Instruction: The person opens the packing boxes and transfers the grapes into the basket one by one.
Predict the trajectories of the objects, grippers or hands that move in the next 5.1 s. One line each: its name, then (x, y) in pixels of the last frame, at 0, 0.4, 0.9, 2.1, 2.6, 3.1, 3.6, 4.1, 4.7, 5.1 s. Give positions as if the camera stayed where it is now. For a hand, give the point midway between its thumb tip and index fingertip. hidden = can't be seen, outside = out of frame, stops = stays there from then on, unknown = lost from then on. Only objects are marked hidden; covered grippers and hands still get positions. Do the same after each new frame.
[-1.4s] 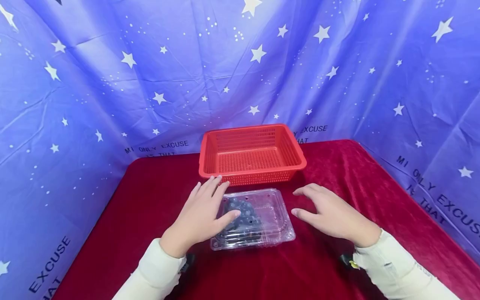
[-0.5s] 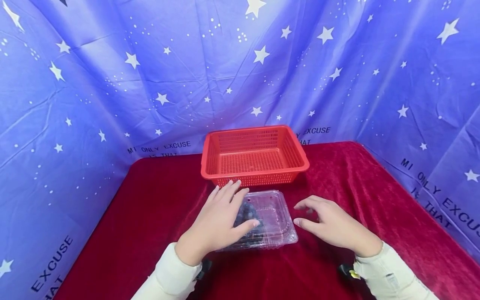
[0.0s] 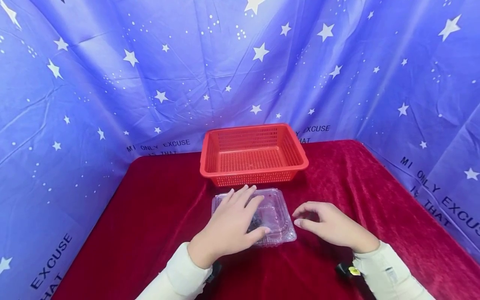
left hand: (272, 214) (282, 221) (285, 228) (288, 229) (288, 232) (288, 230) (286, 228) (276, 228) (264, 231) (250, 234)
right hand: (301, 222) (301, 229) (303, 236) (298, 234) stops

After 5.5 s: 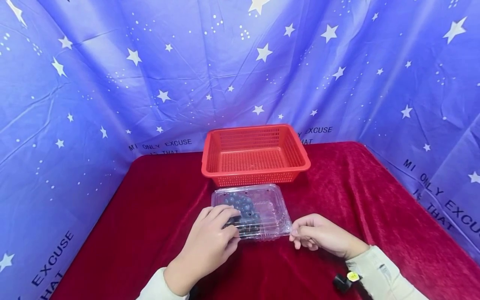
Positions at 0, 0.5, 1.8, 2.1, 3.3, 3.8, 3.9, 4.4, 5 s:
left hand: (241, 236) (230, 239) (222, 237) (221, 237) (221, 233) (220, 230) (219, 229) (219, 223) (219, 212)
right hand: (301, 239) (302, 239) (302, 239) (302, 241) (302, 242) (303, 237) (304, 236) (300, 230) (294, 220)

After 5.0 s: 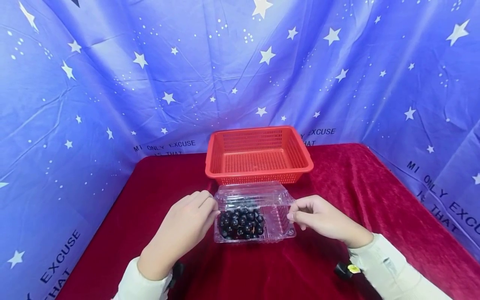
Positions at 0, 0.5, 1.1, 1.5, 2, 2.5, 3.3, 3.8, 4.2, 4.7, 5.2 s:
clear plastic clamshell box: (253, 211) (254, 209) (254, 204) (253, 204) (253, 203) stops
left hand: (223, 212) (221, 199) (221, 183) (223, 178) (223, 176) (220, 169) (218, 165) (219, 167) stops
right hand: (297, 220) (294, 210) (285, 200) (276, 201) (274, 202) (268, 214) (262, 232) (261, 232) (262, 233) (263, 233) (266, 229)

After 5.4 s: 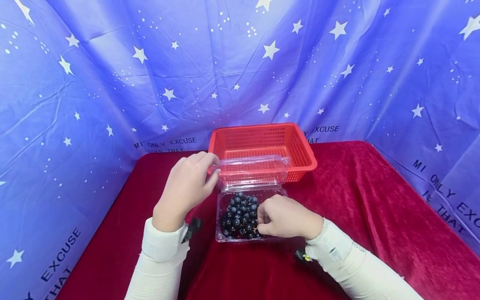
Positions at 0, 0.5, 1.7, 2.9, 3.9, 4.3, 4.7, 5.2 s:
small bunch of dark grapes: (250, 226) (251, 226) (256, 224) (261, 218) (266, 213) (268, 211) (271, 208) (274, 205)
right hand: (269, 229) (272, 226) (274, 218) (279, 208) (287, 202) (289, 201) (291, 200) (295, 196)

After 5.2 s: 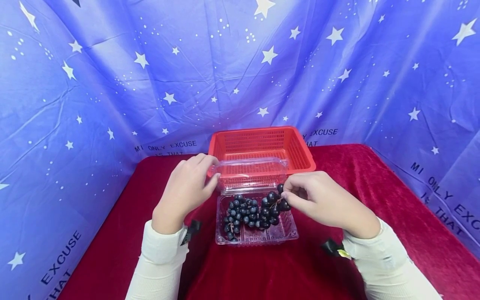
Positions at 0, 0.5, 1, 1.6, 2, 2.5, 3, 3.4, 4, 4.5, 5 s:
small bunch of dark grapes: (273, 207) (277, 204) (281, 200) (289, 191) (295, 186) (300, 181) (304, 173) (308, 169) (311, 163) (314, 159) (315, 155)
right hand: (294, 198) (298, 196) (302, 191) (310, 183) (318, 178) (322, 173) (328, 165) (332, 161) (335, 154) (338, 150) (339, 147)

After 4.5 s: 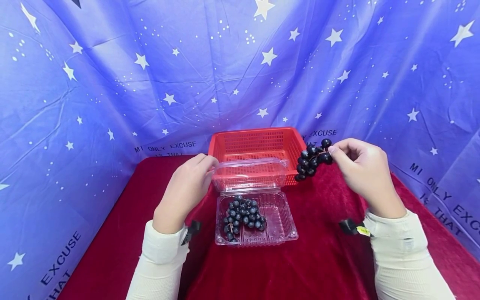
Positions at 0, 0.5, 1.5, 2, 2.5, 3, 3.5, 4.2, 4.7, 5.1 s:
small bunch of dark grapes: (313, 159) (315, 156) (308, 148) (306, 149) (302, 151) (300, 153) (299, 156) (296, 160) (295, 163) (294, 164)
right hand: (337, 150) (339, 147) (330, 139) (327, 141) (320, 144) (318, 146) (315, 151) (310, 156) (310, 159) (311, 161)

